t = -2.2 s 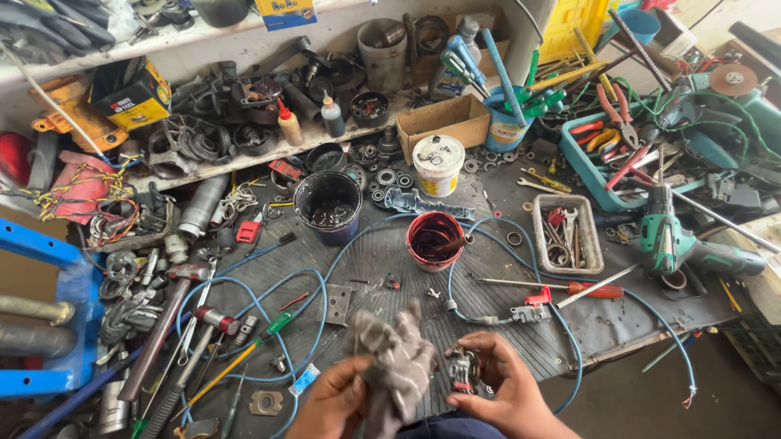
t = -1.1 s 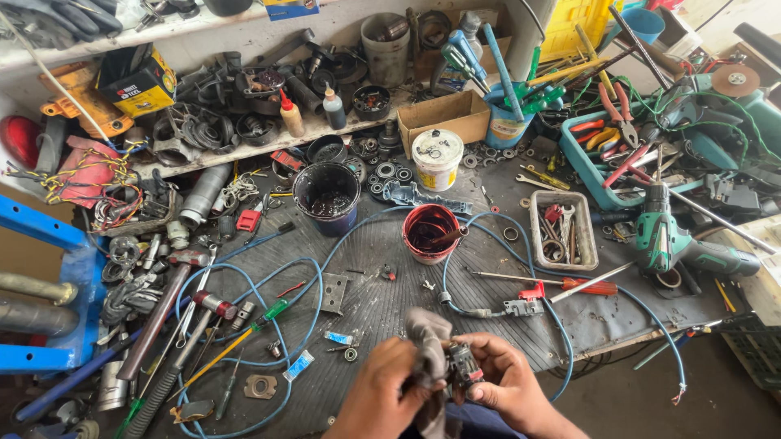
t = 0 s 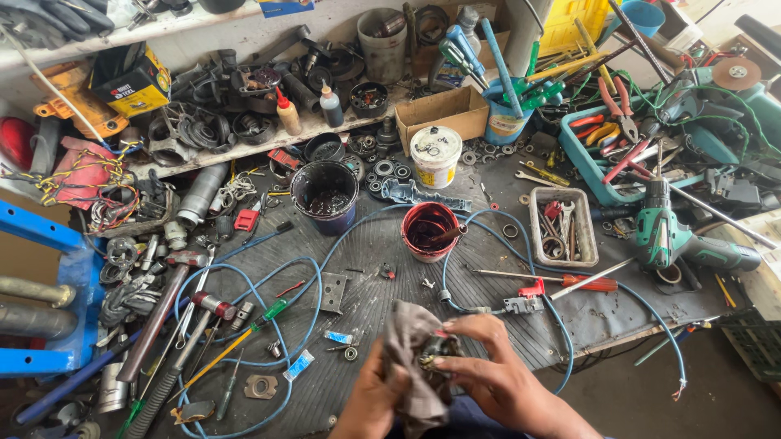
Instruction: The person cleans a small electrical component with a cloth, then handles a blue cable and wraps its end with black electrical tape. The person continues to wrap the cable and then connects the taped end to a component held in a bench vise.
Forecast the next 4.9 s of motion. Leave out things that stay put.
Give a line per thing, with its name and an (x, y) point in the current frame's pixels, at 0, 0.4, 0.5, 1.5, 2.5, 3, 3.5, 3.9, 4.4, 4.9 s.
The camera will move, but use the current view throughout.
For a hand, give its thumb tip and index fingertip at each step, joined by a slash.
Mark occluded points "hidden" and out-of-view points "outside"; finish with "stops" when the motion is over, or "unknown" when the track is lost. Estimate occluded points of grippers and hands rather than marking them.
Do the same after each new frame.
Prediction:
grey striped cloth: (412, 363) (415, 356) (406, 357) (407, 352) (433, 360) (415, 387) (361, 298) (358, 317) stops
small black electrical component with red tabs: (439, 357) (449, 359) (449, 358) (438, 370) (440, 383) (441, 390) (448, 371) (388, 397) outside outside
left hand: (393, 359)/(403, 326) (417, 376)/(413, 340) (399, 363)/(407, 331) (433, 362)/(421, 340) (434, 376)/(425, 354) (417, 387)/(409, 384) (371, 362)/(369, 325) (380, 401)/(359, 369) outside outside
right hand: (452, 383)/(439, 362) (447, 384)/(445, 328) (450, 383)/(449, 331) (435, 394)/(454, 334) (441, 394)/(451, 341) (447, 414)/(445, 357) (459, 401)/(466, 349) (405, 428)/(411, 378) outside outside

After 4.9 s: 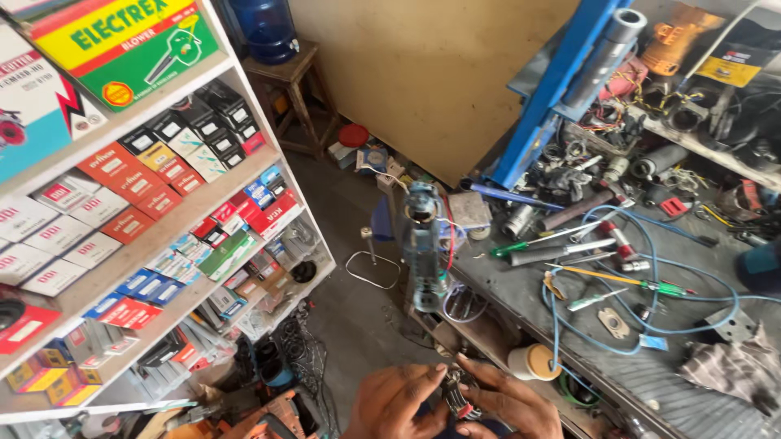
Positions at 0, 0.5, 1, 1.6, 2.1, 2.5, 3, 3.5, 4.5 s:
small black electrical component with red tabs: (456, 395) (446, 328) (434, 249) (422, 241) (422, 242) (415, 256) (421, 249) (417, 265) (415, 237)
left hand: (448, 399)/(440, 363) (433, 342)/(437, 324) (415, 250)/(431, 241) (404, 205)/(408, 210) (410, 215)/(417, 223) (405, 229)/(419, 234) (408, 229)/(422, 219) (414, 250)/(423, 235) (400, 214)/(413, 226)
right hand: (460, 427)/(463, 388) (500, 372)/(497, 364) (452, 293)/(447, 279) (400, 279)/(405, 277) (393, 261)/(418, 258) (394, 280)/(413, 278) (400, 272)/(436, 260) (393, 285)/(437, 279) (391, 253)/(410, 259)

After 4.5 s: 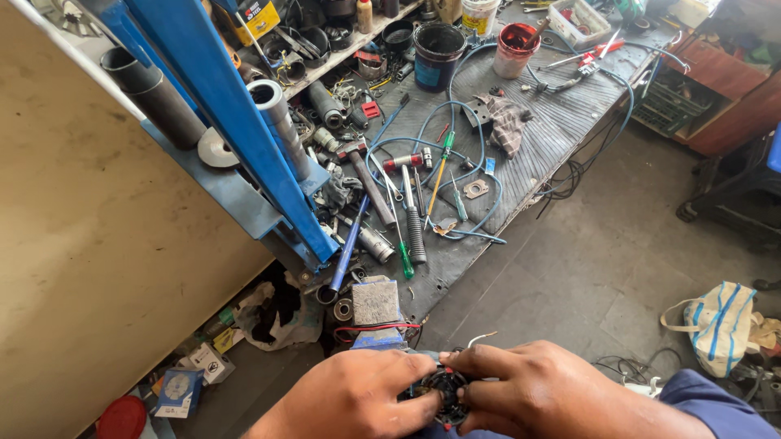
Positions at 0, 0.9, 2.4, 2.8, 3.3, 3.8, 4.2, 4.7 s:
left hand: (412, 415)/(431, 396) (442, 425)/(432, 392) outside/(437, 399) outside/(433, 405) outside/(434, 376) (447, 438)/(440, 355) (449, 436)/(438, 359) (439, 436)/(436, 364)
right hand: (468, 431)/(471, 404) (475, 433)/(452, 376) (468, 433)/(450, 361) (469, 438)/(444, 361) (460, 432)/(443, 357) (465, 428)/(459, 366) (472, 428)/(461, 383) (462, 425)/(452, 377)

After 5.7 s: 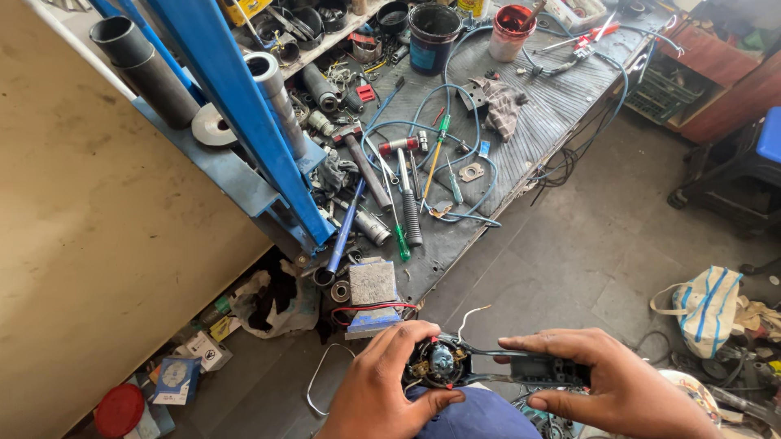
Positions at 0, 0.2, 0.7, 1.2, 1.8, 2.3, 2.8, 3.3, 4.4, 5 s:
blue cable with grey and red switch: (570, 65) (570, 65) (570, 65) (570, 65) (570, 65) (570, 65) (570, 65) (554, 100) (578, 105) (576, 101)
left hand: (464, 400)/(434, 329) (459, 405)/(429, 316) (436, 401)/(417, 331) (447, 289)/(436, 254) (477, 251)/(462, 222) (520, 176)/(513, 159) (522, 121)/(509, 114) (508, 107)/(493, 113) (548, 122)/(543, 126) (558, 124)/(537, 125)
right hand: (533, 408)/(499, 341) (524, 400)/(500, 341) (560, 404)/(519, 349) (692, 268)/(688, 237) (686, 230)/(674, 199) (667, 168)/(660, 143) (610, 120)/(598, 102) (563, 103)/(543, 87) (577, 138)/(572, 124) (561, 84)/(556, 77)

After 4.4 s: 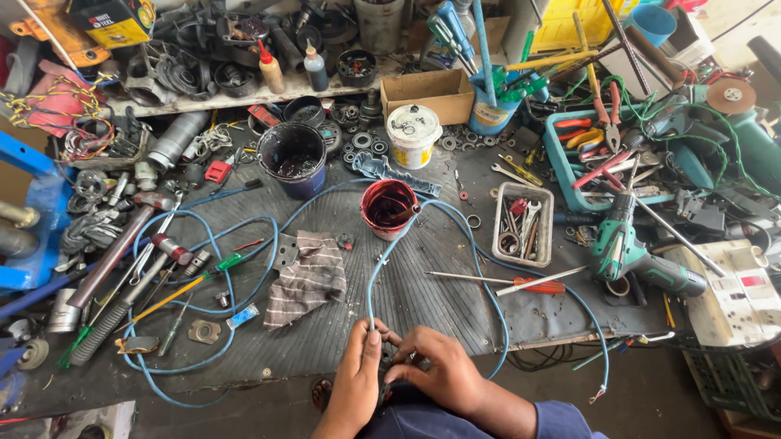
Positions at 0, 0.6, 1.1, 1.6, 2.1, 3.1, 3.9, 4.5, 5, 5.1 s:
blue cable with grey and red switch: (383, 351) (299, 363) outside outside outside outside outside outside outside outside
left hand: (374, 334)/(386, 330) (320, 358)/(320, 336) outside outside outside outside outside outside outside outside
right hand: (393, 377)/(402, 357) (475, 293)/(465, 284) (476, 258)/(469, 249) (371, 378)/(368, 346) outside outside outside outside outside outside

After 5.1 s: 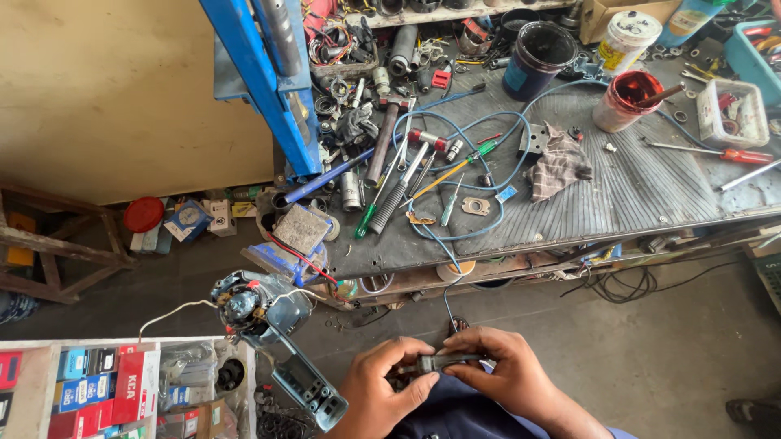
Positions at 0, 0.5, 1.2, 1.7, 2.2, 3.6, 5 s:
blue cable with grey and red switch: (428, 363) (425, 365) (470, 325) (538, 272) (550, 254) (608, 222) (616, 233)
left hand: (433, 379)/(425, 351) (436, 376)/(432, 356) (481, 331)/(479, 318) (554, 272)/(545, 270) (565, 259)/(557, 243) (620, 222)/(616, 214) (611, 254)/(596, 245)
right hand: (452, 373)/(449, 346) (453, 376)/(446, 358) (493, 336)/(489, 321) (561, 281)/(559, 272) (570, 254)/(566, 250) (687, 171)/(687, 167) (636, 217)/(607, 226)

